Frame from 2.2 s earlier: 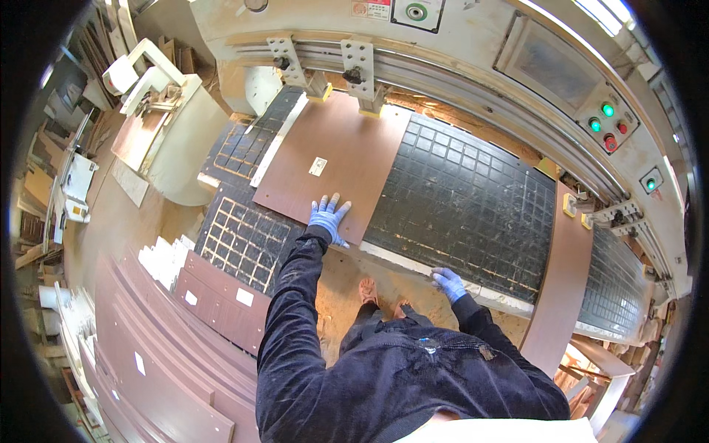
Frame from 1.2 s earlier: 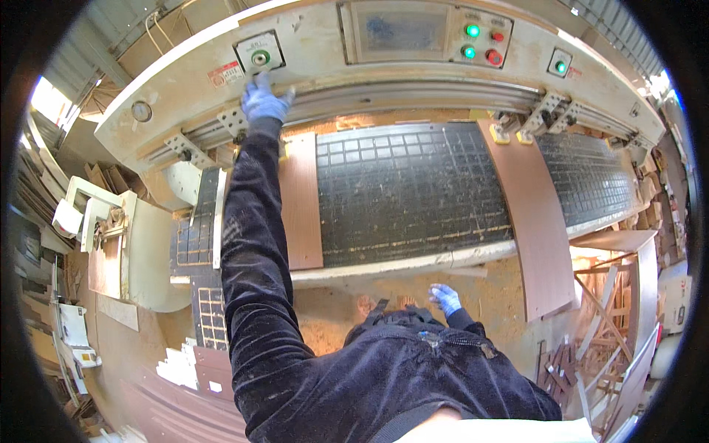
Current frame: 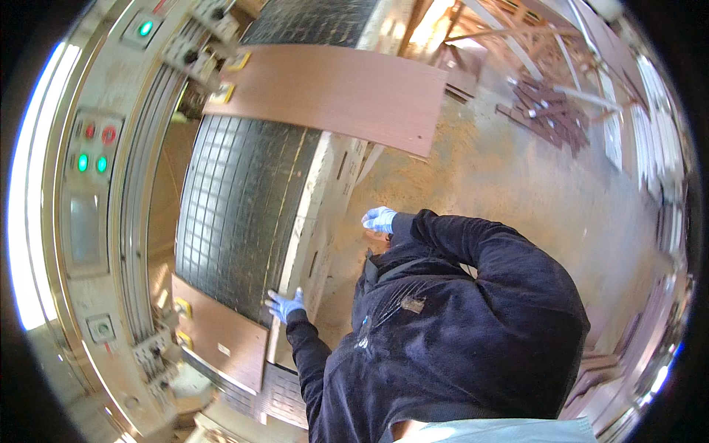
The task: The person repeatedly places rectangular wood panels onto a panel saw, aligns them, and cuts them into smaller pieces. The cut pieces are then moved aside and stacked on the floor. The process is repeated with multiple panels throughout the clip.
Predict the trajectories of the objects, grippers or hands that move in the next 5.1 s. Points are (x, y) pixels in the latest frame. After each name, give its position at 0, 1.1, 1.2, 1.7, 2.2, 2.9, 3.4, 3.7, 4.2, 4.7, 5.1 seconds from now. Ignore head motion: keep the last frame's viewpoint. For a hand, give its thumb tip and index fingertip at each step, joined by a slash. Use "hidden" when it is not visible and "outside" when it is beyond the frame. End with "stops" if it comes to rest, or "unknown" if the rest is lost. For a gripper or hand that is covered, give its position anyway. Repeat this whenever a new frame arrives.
long brown wood panel: (327, 94) (327, 98) (354, 85) (498, 53) (608, 67) (607, 40) (602, 34) hidden hidden hidden hidden
left hand: (301, 291)/(268, 292) (360, 210)/(340, 210) (370, 171)/(360, 174) (453, 71)/(457, 73) (581, 57)/(582, 63) (537, 55)/(534, 55) (520, 111)/(514, 114) (526, 151)/(514, 162) (525, 351)/(519, 349) outside outside
right hand: (362, 226)/(360, 223) (406, 125)/(403, 126) (423, 122)/(419, 124) (570, 114)/(562, 111) (616, 146)/(613, 147) (603, 77)/(599, 77) (583, 39)/(577, 37) (545, 57)/(539, 61) (516, 134)/(508, 139) (475, 134)/(470, 143) (426, 150)/(420, 158)

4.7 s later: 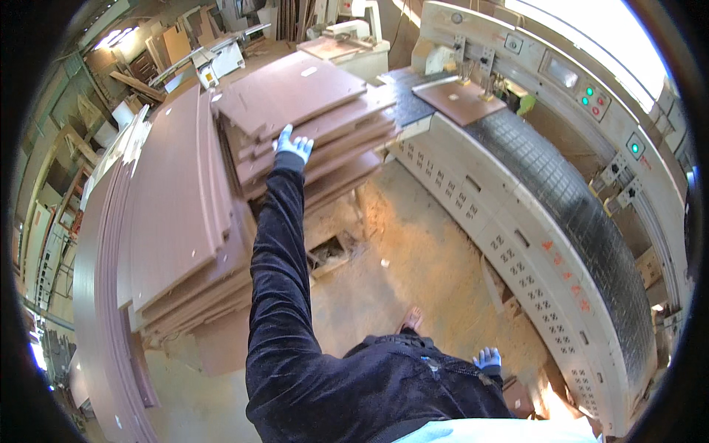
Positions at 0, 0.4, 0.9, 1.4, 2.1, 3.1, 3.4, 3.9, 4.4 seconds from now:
brown rectangular panel with label near edge: (297, 91) (311, 86) (382, 115) (520, 175) (581, 229) (587, 225) stops
left hand: (286, 128)/(293, 136) (291, 113)/(297, 121) (402, 165)/(405, 173) (495, 206)/(492, 216) (552, 245)/(546, 253) (517, 216)/(513, 215) (471, 203)/(467, 202) (469, 178)/(456, 171) (466, 138)/(457, 127)
right hand: (496, 349)/(488, 345) (515, 291)/(508, 288) (441, 144)/(429, 146) (525, 225)/(520, 223) (583, 273)/(570, 281) (624, 188)/(628, 184) (631, 168)/(632, 166) (594, 187)/(598, 182) (539, 215)/(542, 212)

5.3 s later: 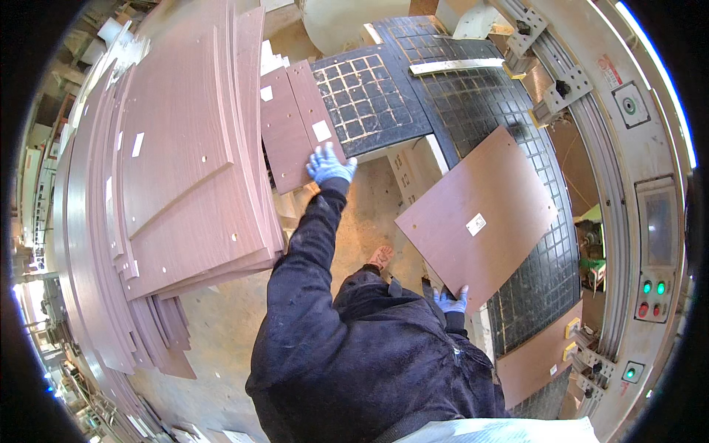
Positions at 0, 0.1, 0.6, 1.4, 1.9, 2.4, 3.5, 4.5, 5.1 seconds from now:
brown rectangular panel with central label: (479, 219) (481, 222) (507, 278) (505, 303) (513, 304) (514, 306) (506, 309) (486, 395) outside
narrow brown wood strip with label: (316, 113) (316, 111) (317, 111) (421, 117) (459, 88) (474, 79) hidden (474, 84) (474, 84)
left hand: (357, 164)/(331, 145) (348, 155)/(317, 141) (348, 163)/(322, 150) (388, 181)/(379, 152) (420, 110)/(413, 91) (447, 95)/(437, 78) (605, 132)/(618, 114) (476, 358)/(479, 354) outside
right hand: (468, 286)/(457, 283) (475, 292)/(465, 286) (519, 348)/(509, 337) (513, 346)/(517, 351) (494, 324)/(501, 326) (475, 318)/(481, 321) (437, 335)/(439, 343) (418, 427)/(426, 415) outside

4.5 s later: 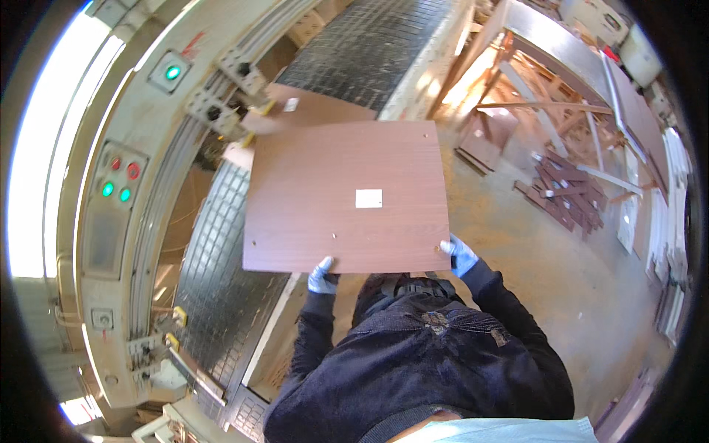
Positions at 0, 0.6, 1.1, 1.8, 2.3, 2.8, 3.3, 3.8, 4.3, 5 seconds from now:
brown rectangular panel with central label: (349, 199) (507, 66) (544, 37) (533, 31) (528, 17) stops
brown rectangular panel with label near edge: (310, 113) (310, 113) (310, 113) (310, 113) (310, 113) (310, 113) (301, 142) (371, 126) (342, 132) (306, 147)
left hand: (325, 258)/(324, 249) (449, 84)/(449, 89) (423, 98)/(416, 97) (426, 127)/(420, 127) (438, 134)/(430, 137) (391, 165)/(374, 183) (322, 210)/(310, 223) (357, 173)/(337, 181) (403, 165)/(399, 173) (362, 151)/(378, 154)
right hand: (441, 239)/(428, 229) (541, 121)/(536, 119) (544, 63)/(543, 63) (521, 60)/(517, 62) (517, 46)/(515, 48) (458, 96)/(457, 101) (404, 129)/(400, 129) (426, 88)/(428, 88) (370, 81)/(363, 70) (353, 121)/(338, 111)

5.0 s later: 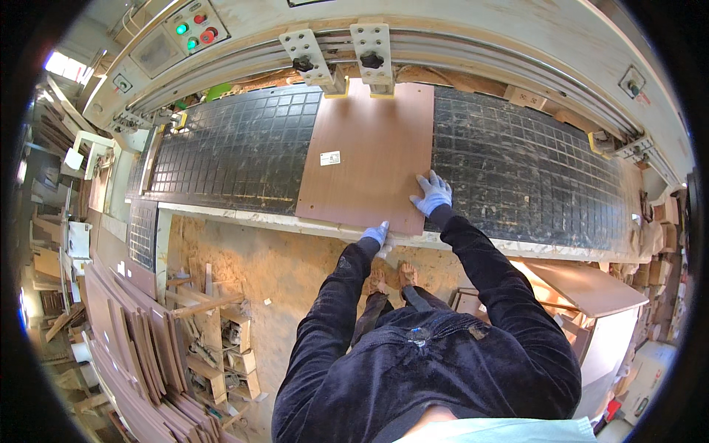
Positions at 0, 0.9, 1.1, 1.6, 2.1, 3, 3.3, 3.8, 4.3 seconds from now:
narrow brown wood strip with label: (153, 158) (153, 158) (153, 158) (153, 158) (153, 158) (153, 158) (181, 161) (168, 199) (167, 177)
left hand: (386, 221)/(392, 237) (316, 261)/(321, 260) (263, 296)/(266, 295) (230, 296)/(233, 295) (173, 239)/(172, 241) (170, 206)/(170, 206) (167, 185)/(165, 172) (166, 208)/(160, 194) (160, 191)/(151, 187)
right hand: (413, 199)/(420, 176) (330, 26)/(321, 12) (340, 10)/outside (281, 62)/(279, 52) (220, 187)/(219, 180) (201, 184)/(205, 175) (193, 172)/(192, 152) (159, 171)/(157, 156) (209, 124)/(215, 112)

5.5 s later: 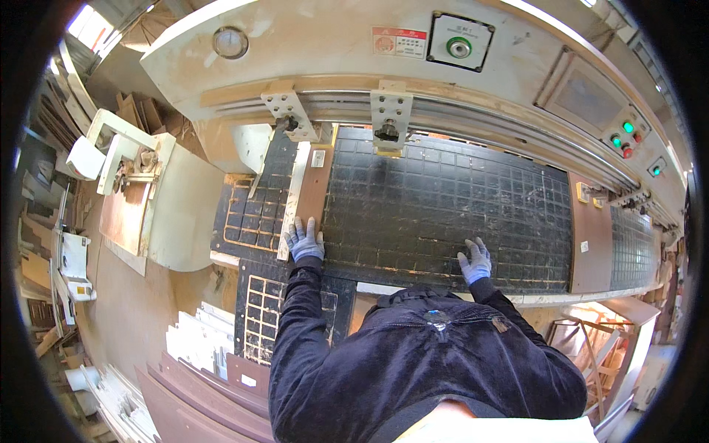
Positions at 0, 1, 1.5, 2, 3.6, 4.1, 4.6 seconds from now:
brown rectangular panel with label near edge: (590, 238) (590, 238) (590, 238) (593, 247) (636, 354) (643, 346) hidden
narrow brown wood strip with label: (314, 188) (341, 204) (361, 215) stops
left hand: (322, 234)/(312, 218) (434, 73)/(419, 33) (546, 247)/(541, 220) (566, 241)/(561, 220) (615, 322)/(620, 314) (606, 316)/(609, 306) (592, 334)/(588, 324)
right hand: (459, 257)/(468, 242) (488, 307)/(496, 299) (531, 356)/(535, 351) (523, 376)/(521, 375) (626, 364)/(624, 363) (632, 350)/(629, 348) (587, 325)/(583, 324)

